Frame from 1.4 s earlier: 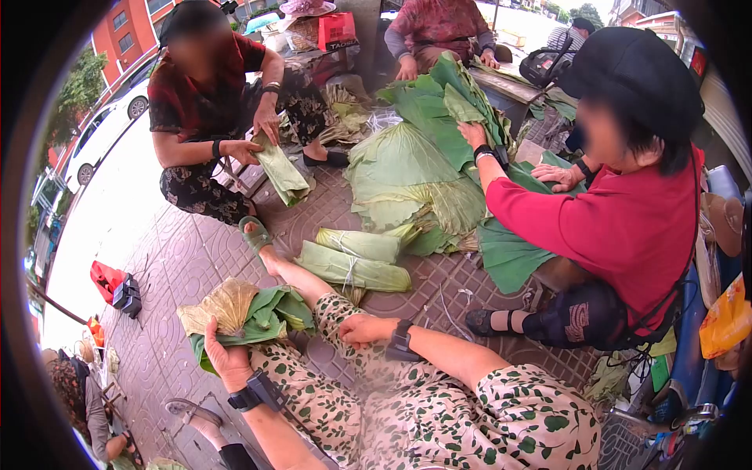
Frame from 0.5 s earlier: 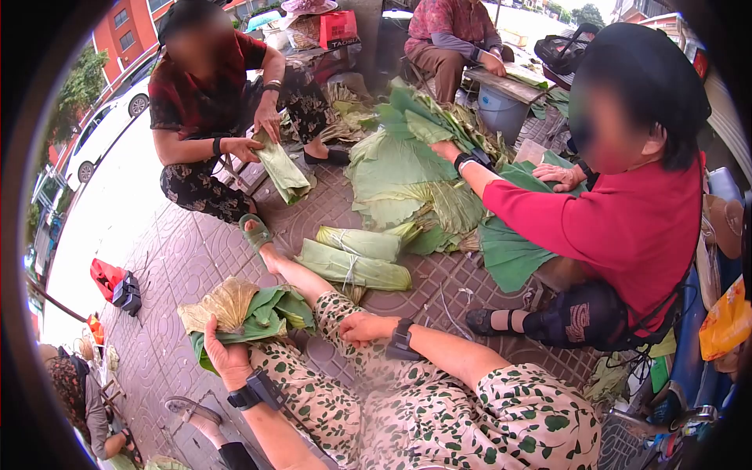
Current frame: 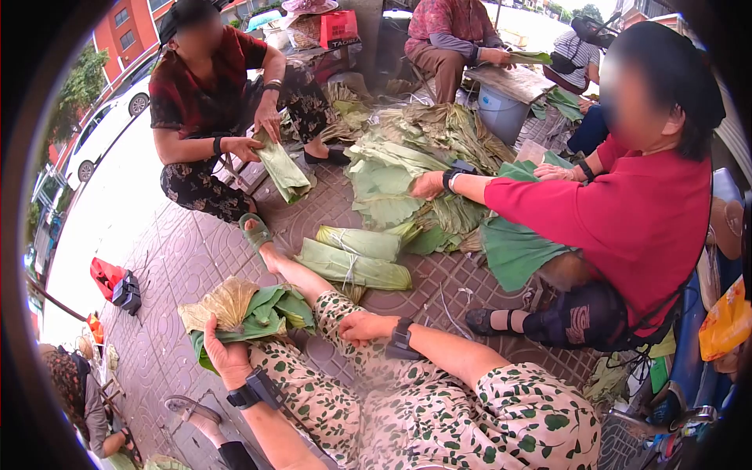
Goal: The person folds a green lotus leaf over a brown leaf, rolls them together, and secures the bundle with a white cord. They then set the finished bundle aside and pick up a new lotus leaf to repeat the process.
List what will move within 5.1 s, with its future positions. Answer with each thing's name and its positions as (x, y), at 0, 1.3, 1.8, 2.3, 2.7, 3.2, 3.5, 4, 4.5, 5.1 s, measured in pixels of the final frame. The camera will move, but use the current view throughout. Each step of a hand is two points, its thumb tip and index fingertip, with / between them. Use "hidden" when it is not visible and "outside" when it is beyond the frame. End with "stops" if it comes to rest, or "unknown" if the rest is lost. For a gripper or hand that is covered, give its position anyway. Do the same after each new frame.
stack of green and brown lotus leaves: (244, 314) (243, 316) (244, 315) (245, 313) (242, 312) (225, 306) (228, 302) (240, 304) (253, 292) (290, 323)
left hand: (210, 315)/(215, 304) (210, 315)/(214, 304) (210, 315)/(213, 304) (211, 315)/(214, 303) (213, 315)/(215, 303) (216, 314)/(214, 302) (217, 314)/(216, 301) (216, 319)/(219, 299) (266, 340)/(268, 329) (278, 399)/(279, 368)
right hand: (344, 335)/(342, 337) (343, 333)/(342, 335) (343, 332)/(341, 334) (343, 332)/(342, 333) (345, 332)/(344, 334) (344, 332)/(342, 333) (326, 341)/(322, 337) (289, 315)/(268, 312) (299, 319)/(285, 316) (317, 321)/(305, 326)

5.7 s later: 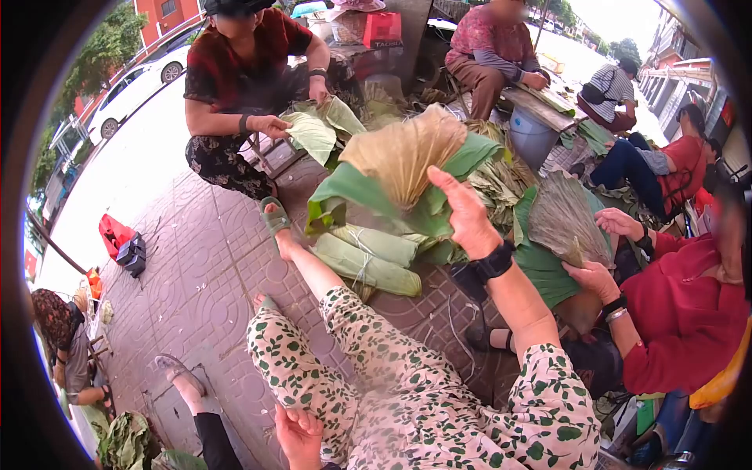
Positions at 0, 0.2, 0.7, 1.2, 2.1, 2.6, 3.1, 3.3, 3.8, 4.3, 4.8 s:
stack of green and brown lotus leaves: (402, 162) (455, 105) (458, 154) stops
left hand: (274, 407)/(289, 417) (282, 406)/(297, 419) (280, 408)/(295, 416) (283, 411)/(300, 413) (281, 355)/(258, 335) (297, 350)/(274, 328) (301, 355)/(274, 327) (299, 356)/(274, 329) (298, 357)/(274, 330) (297, 360)/(271, 334) (299, 368)/(277, 341)
right hand: (434, 173)/(422, 165) (476, 118)/(469, 119) (389, 273)/(389, 264) (345, 337)/(334, 328) (353, 335)/(338, 322) (287, 363)/(275, 352) (302, 373)/(281, 364) (298, 361)/(279, 352) (299, 365)/(281, 358) (300, 363)/(271, 350) (306, 361)/(277, 349)

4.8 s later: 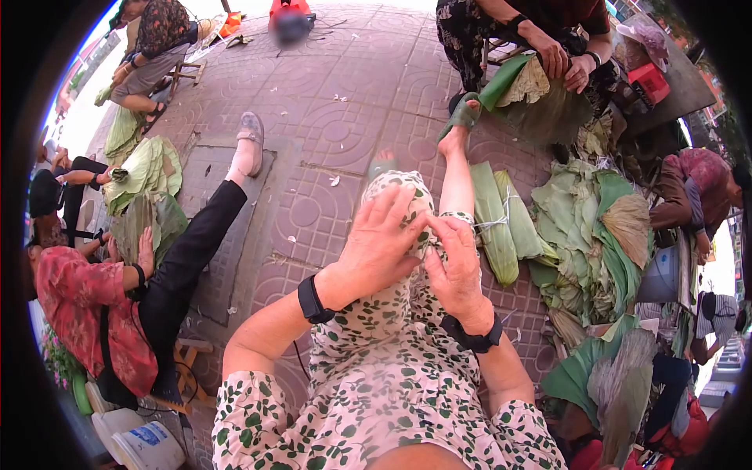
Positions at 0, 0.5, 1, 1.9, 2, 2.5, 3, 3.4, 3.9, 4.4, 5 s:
left hand: (412, 253)/(426, 213) (411, 256)/(430, 214) (413, 258)/(427, 215) (416, 256)/(428, 212) (416, 254)/(427, 211) (403, 263)/(401, 200) (407, 265)/(411, 200) stops
right hand: (431, 255)/(426, 221) (416, 271)/(401, 237) (426, 253)/(422, 215) (422, 277)/(410, 235) (422, 277)/(410, 232) (437, 273)/(439, 232) (423, 264)/(421, 219) (413, 276)/(395, 234) (413, 263)/(397, 225) (422, 277)/(407, 245) (637, 361)/(647, 337)

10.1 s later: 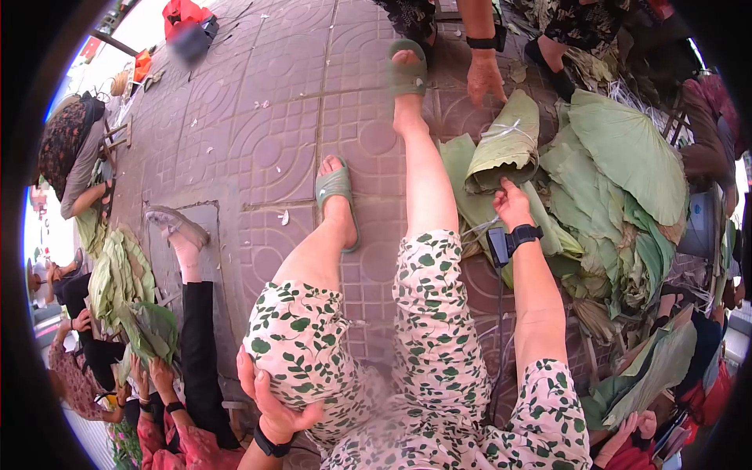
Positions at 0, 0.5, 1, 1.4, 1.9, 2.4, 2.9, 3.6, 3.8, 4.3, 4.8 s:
rolled pale green lotus leaf bundle: (505, 143) (520, 201) (321, 360) (295, 407) (292, 414) (285, 407) (287, 407) (298, 409) (291, 407) stops
white cord: (510, 129) (455, 183) (307, 327) (286, 374) (291, 384) (297, 387) (305, 391) (297, 395) (283, 436) (303, 406) (315, 399)
left hand: (316, 400)/(256, 368) (319, 398)/(275, 375) (303, 413)/(259, 383) (328, 444)/(256, 432) (342, 419)/(276, 401) (327, 415)/(264, 391) (337, 417)/(265, 390) (341, 418)/(264, 388) (341, 414)/(265, 392) stops
right hand: (501, 179)/(504, 181) (537, 233)/(546, 230) (419, 404)/(404, 376) (398, 405)/(389, 375) (343, 469)/(315, 469) (322, 419)/(333, 407) (343, 422)/(354, 418) outside (322, 460)/(291, 459) (324, 416)/(309, 418) (343, 415)/(343, 414)

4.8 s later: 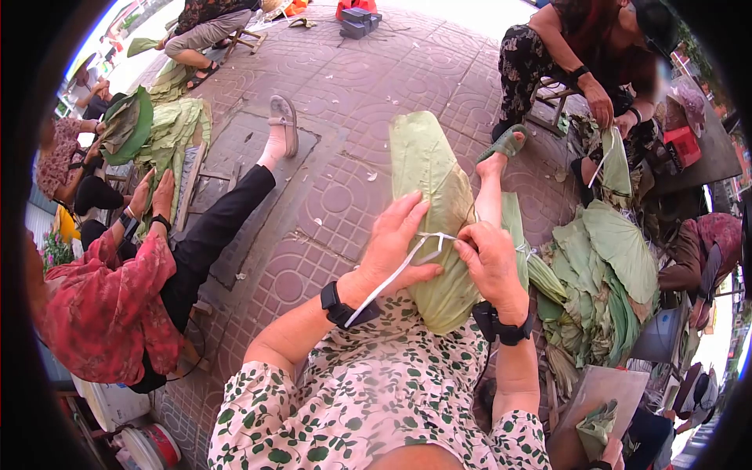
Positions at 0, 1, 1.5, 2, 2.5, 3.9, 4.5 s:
rolled pale green lotus leaf bundle: (434, 217) (444, 223) (450, 226) (455, 230) (454, 237) (449, 222) (448, 225)
white cord: (432, 237) (472, 224) (516, 253) (526, 283) (518, 328) hidden hidden
right hand: (461, 244)/(465, 240) (536, 224)/(531, 230) (552, 255)/(548, 261) (568, 296)/(565, 301) (550, 354)/(545, 355) (462, 267)/(479, 231) (611, 359)/(618, 342)

